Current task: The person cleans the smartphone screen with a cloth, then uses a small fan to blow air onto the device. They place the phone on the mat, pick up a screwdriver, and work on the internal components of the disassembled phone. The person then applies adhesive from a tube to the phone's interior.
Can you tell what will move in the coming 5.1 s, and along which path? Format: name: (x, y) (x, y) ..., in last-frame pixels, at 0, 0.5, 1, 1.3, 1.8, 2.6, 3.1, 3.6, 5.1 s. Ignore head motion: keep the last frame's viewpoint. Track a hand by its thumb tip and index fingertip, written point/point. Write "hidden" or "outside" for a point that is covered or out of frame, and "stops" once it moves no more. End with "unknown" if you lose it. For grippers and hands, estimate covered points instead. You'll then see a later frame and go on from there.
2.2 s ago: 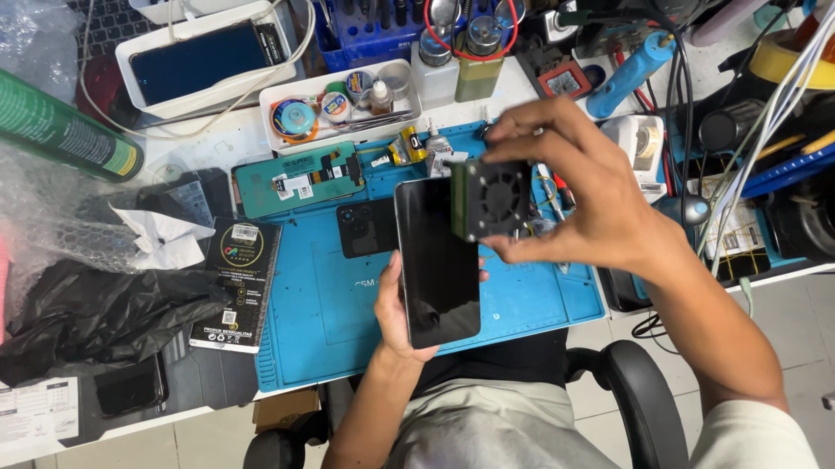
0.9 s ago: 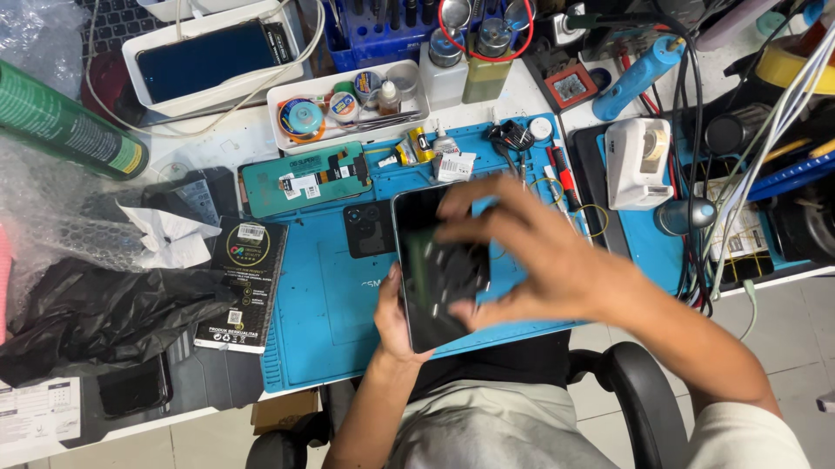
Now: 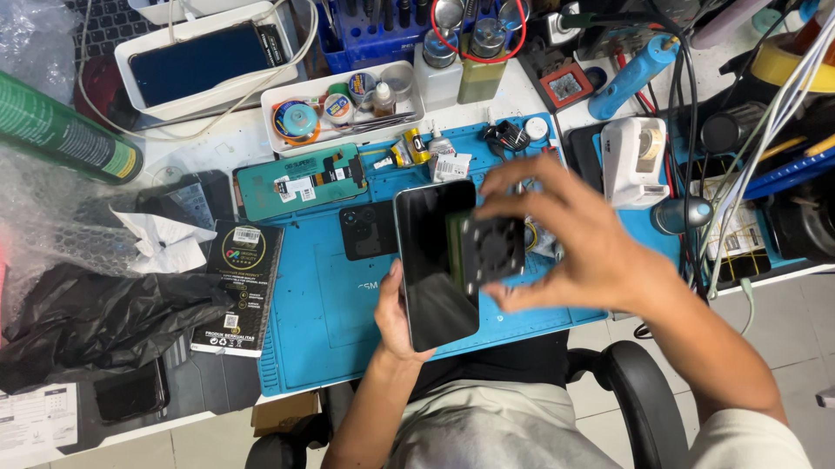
smartphone with back cover removed: (437, 266) (441, 268) (391, 260) (397, 294) (413, 326) (409, 363) (374, 315) (342, 290) (307, 296)
small black square fan: (488, 251) (492, 243) (474, 238) (502, 186) stops
left hand: (390, 257)/(450, 274) (399, 262)/(441, 246) (349, 263)/(392, 228) (360, 316)/(409, 256) (374, 382)/(401, 273) (391, 405)/(407, 286) (339, 357)/(375, 264) (291, 294)/(352, 234) (259, 303)/(303, 243)
right hand: (489, 288)/(485, 217) (496, 281)/(495, 207) (477, 282)/(478, 201) (499, 221)/(493, 161) (505, 223)/(492, 166) (464, 343)/(428, 332) (532, 175)/(537, 176) (581, 162)/(566, 151) (518, 238)/(519, 234)

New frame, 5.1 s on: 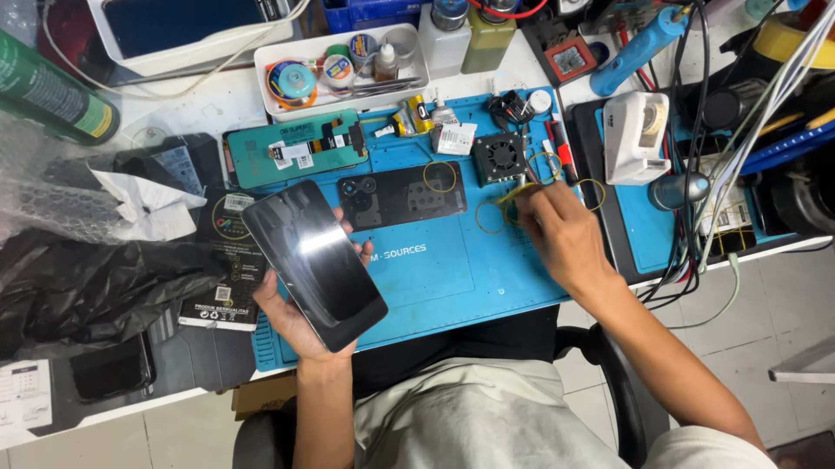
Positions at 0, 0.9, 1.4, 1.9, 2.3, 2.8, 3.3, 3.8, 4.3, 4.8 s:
smartphone with back cover removed: (314, 266) (321, 265) (319, 264) (333, 257) (344, 258) stops
bunch of yellow rubber bands: (517, 199) hidden hidden (493, 218) (501, 225) (500, 226) (500, 222) (501, 221) (505, 220) (521, 207)
left hand: (265, 271)/(309, 211) (272, 269)/(316, 212) (269, 267)/(316, 211) (285, 259)/(333, 204) (295, 260)/(344, 204) stops
right hand: (529, 210)/(532, 204) (457, 208)/(457, 191) (453, 198)/(454, 182) (524, 243)/(508, 226) (514, 254)/(510, 233) (517, 245)/(513, 233) (513, 250)/(520, 232) (508, 249)/(513, 234) (510, 259)/(518, 235) (538, 233)/(538, 209)

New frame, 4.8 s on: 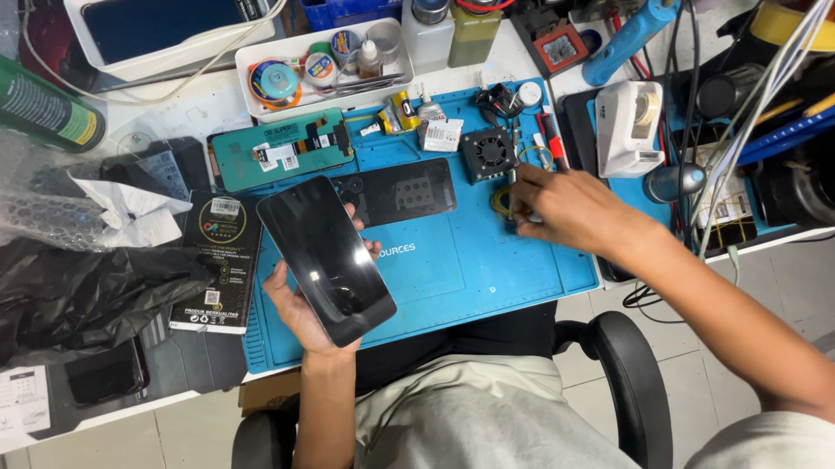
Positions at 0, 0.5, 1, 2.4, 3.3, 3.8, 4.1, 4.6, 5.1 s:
smartphone with back cover removed: (326, 262) (330, 260) (328, 260) (354, 262) (360, 262) (368, 265) (375, 269) (406, 282) (403, 266)
bunch of yellow rubber bands: (505, 202) (508, 204) (511, 198) (568, 173) (557, 130) (554, 151) stops
left hand: (275, 262)/(325, 207) (280, 259)/(329, 206) (277, 260)/(327, 207) (304, 258)/(352, 210) (313, 260)/(365, 218) (369, 305)/(350, 229) (387, 295)/(340, 231) (394, 329)/(343, 232) (391, 314)/(355, 244)
right hand: (523, 228)/(523, 204) (527, 232)/(523, 207) (533, 220)/(530, 203) (592, 197)/(588, 179) (568, 157)/(580, 144) (458, 324)/(442, 209) (432, 324)/(414, 234) (457, 262)/(438, 257) (464, 296)/(445, 222)

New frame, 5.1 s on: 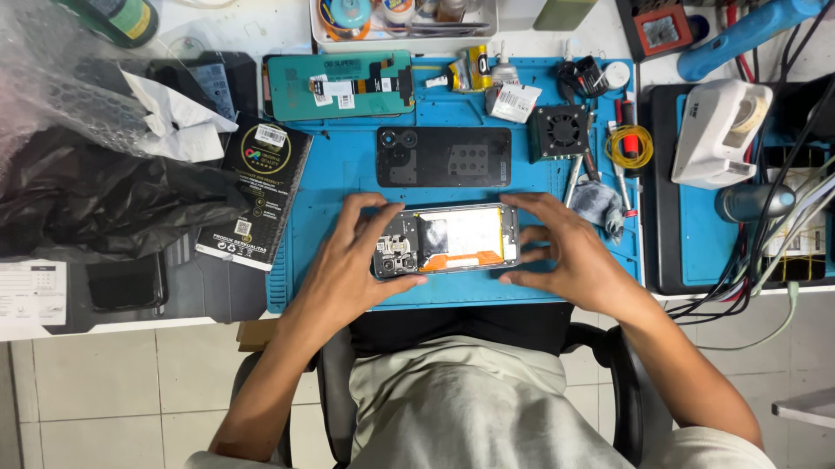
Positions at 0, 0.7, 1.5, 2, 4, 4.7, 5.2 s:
smartphone with back cover removed: (445, 240) (447, 238) (455, 240) (455, 240) (445, 267) (511, 244) (569, 287)
thin clear-handled brush: hidden hidden hidden hidden hidden (626, 278) (596, 303)
left hand: (420, 286)/(398, 205) (421, 299)/(398, 183) (406, 199)/(418, 101) (269, 125)/(261, 157) (397, 300)/(365, 197) (478, 264)/(496, 158) (486, 247)/(587, 178)
right hand: (502, 284)/(499, 202) (503, 282)/(501, 208) (673, 156)/(664, 159) (704, 84)/(718, 102) outside (696, 334)/(698, 304) (614, 314)/(636, 308)

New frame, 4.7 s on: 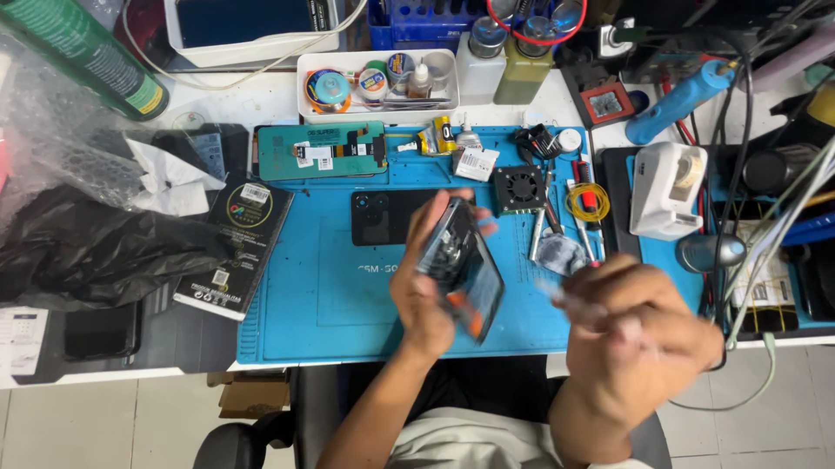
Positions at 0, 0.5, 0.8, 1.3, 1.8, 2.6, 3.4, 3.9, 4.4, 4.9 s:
smartphone with back cover removed: (461, 268) (501, 300) (497, 295) (484, 280) (490, 277) (487, 278) (489, 280) (494, 282) (495, 283) (488, 281)
thin clear-handled brush: (553, 292) (532, 317) (524, 313) (510, 314) (524, 311) (528, 318) (517, 310) (523, 313) (529, 316) (519, 311)
left hand: (426, 284)/(448, 194) (422, 263)/(514, 206) (422, 264)/(515, 206) (428, 256)/(501, 193) (438, 255)/(507, 193) (425, 249)/(503, 193) (426, 251)/(505, 195) (430, 255)/(515, 200) (431, 256)/(516, 199) (428, 252)/(509, 196)
right hand: (612, 339)/(616, 312) (547, 326)/(565, 320) (538, 318)/(560, 316) (506, 319)/(527, 314) (525, 299)/(546, 307) (517, 308)/(558, 321) (519, 291)/(530, 303) (534, 299)/(547, 308) (541, 307)/(571, 317) (523, 296)/(539, 309)

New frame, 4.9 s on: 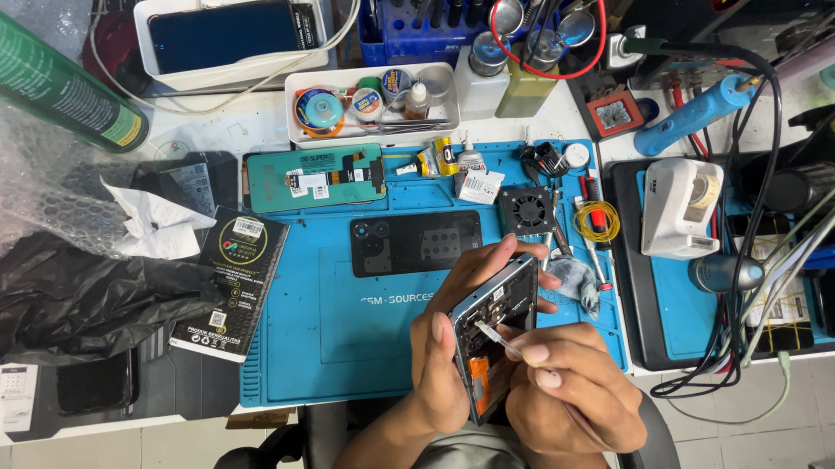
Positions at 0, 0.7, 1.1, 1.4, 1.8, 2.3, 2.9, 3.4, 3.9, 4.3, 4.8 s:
left hand: (429, 312)/(514, 239) (423, 304)/(505, 234) (433, 316)/(518, 240) (436, 319)/(520, 240) (428, 312)/(509, 237) (429, 315)/(514, 238) (436, 317)/(524, 249) stops
right hand: (531, 343)/(549, 361) (523, 338)/(533, 355) (542, 345)/(560, 358) (552, 351)/(571, 362) (546, 356)/(580, 371) (537, 341)/(551, 357) (545, 342)/(559, 341) (553, 349)/(565, 346) (544, 340)/(561, 340) (550, 343)/(556, 340) (560, 340)/(560, 341)

